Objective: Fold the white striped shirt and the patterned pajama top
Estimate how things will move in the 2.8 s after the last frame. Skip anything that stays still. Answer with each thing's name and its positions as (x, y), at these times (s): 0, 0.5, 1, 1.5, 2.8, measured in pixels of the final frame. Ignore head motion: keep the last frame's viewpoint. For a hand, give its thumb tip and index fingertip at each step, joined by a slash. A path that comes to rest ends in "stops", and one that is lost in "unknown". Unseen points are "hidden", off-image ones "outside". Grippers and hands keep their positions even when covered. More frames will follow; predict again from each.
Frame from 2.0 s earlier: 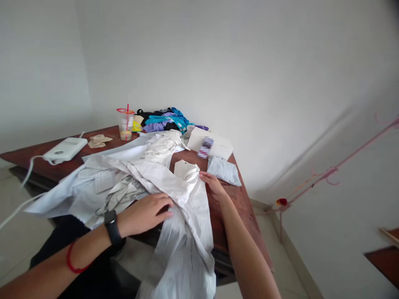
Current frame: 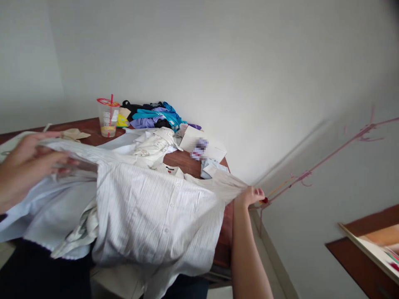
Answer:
white striped shirt: (162, 214) (158, 218) (161, 217) (160, 216) (177, 223)
right hand: (253, 184)/(256, 181) (194, 183)/(192, 180) (193, 185)/(196, 176) (197, 192)/(205, 187) (211, 195)/(220, 192)

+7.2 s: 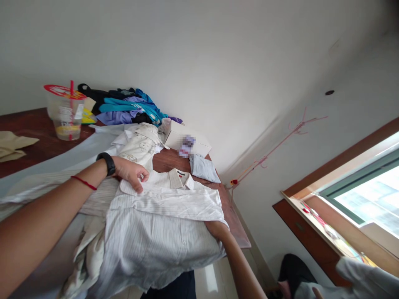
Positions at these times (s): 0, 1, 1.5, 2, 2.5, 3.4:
white striped shirt: (165, 223) (168, 221) (170, 223) (170, 224) (169, 226) (174, 227)
left hand: (142, 193)/(141, 184) (173, 218)/(180, 201) (171, 226)/(180, 192) (174, 215)/(178, 192) (172, 208)/(176, 189) (179, 187)/(173, 191)

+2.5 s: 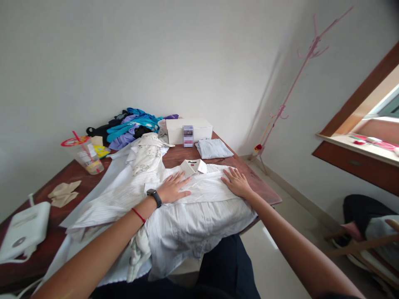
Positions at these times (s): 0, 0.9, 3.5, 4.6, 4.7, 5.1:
white striped shirt: (196, 208) (200, 207) (200, 211) (205, 216) (206, 212) (202, 211)
left hand: (191, 193)/(190, 178) (187, 175)/(187, 180) (75, 233)/(77, 218) (198, 221)/(208, 218) (195, 219)/(200, 205) (194, 222)/(188, 199)

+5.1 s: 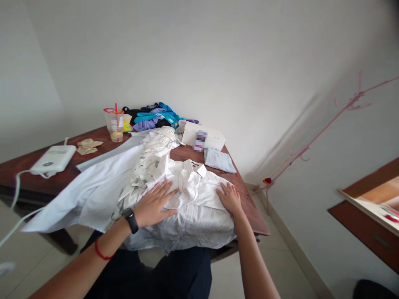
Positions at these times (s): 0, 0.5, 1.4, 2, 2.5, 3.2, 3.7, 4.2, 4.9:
left hand: (176, 211)/(179, 189) (175, 211)/(179, 191) (176, 210)/(181, 192) (176, 210)/(179, 192) (170, 196)/(178, 185) (145, 183)/(154, 165) (148, 185)/(157, 167) (179, 252)/(195, 233) (181, 200)/(173, 196)
right hand: (217, 190)/(221, 184) (216, 189)/(220, 180) (195, 197)/(191, 189) (204, 191)/(200, 186) (212, 193)/(215, 184) (237, 198)/(246, 194) (235, 195)/(235, 192) (239, 186)/(240, 178) (239, 187)/(237, 186)

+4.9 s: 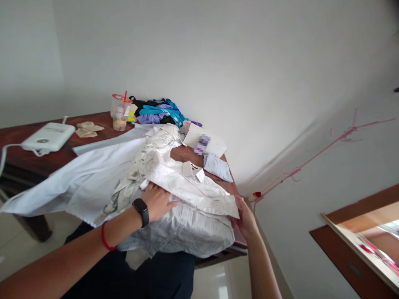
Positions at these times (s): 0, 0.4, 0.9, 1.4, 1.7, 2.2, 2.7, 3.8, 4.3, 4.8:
left hand: (178, 201)/(170, 196) (172, 195)/(160, 193) (170, 197)/(157, 194) (169, 196)/(159, 192) (160, 210)/(164, 194) (176, 174)/(179, 172) (163, 189)/(170, 180) (166, 196)/(170, 181) (197, 199)/(199, 187) unknown
right hand: (237, 198)/(234, 196) (230, 206)/(234, 200) (229, 206)/(233, 201) (233, 198)/(235, 194) (227, 203)/(231, 201) (230, 204)/(230, 205) (230, 204)/(227, 204) (228, 204)/(225, 204) (224, 201)/(225, 204) (223, 202)/(226, 204)

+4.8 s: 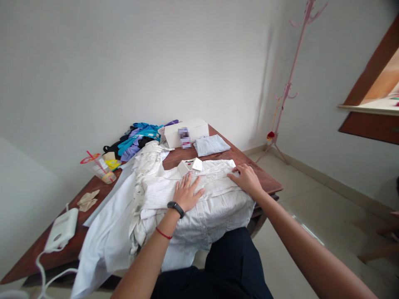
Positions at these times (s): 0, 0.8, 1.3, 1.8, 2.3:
right hand: (228, 174)/(233, 173) (230, 174)/(233, 174) (229, 174)/(233, 175) (230, 172)/(234, 169) (226, 175)/(225, 166)

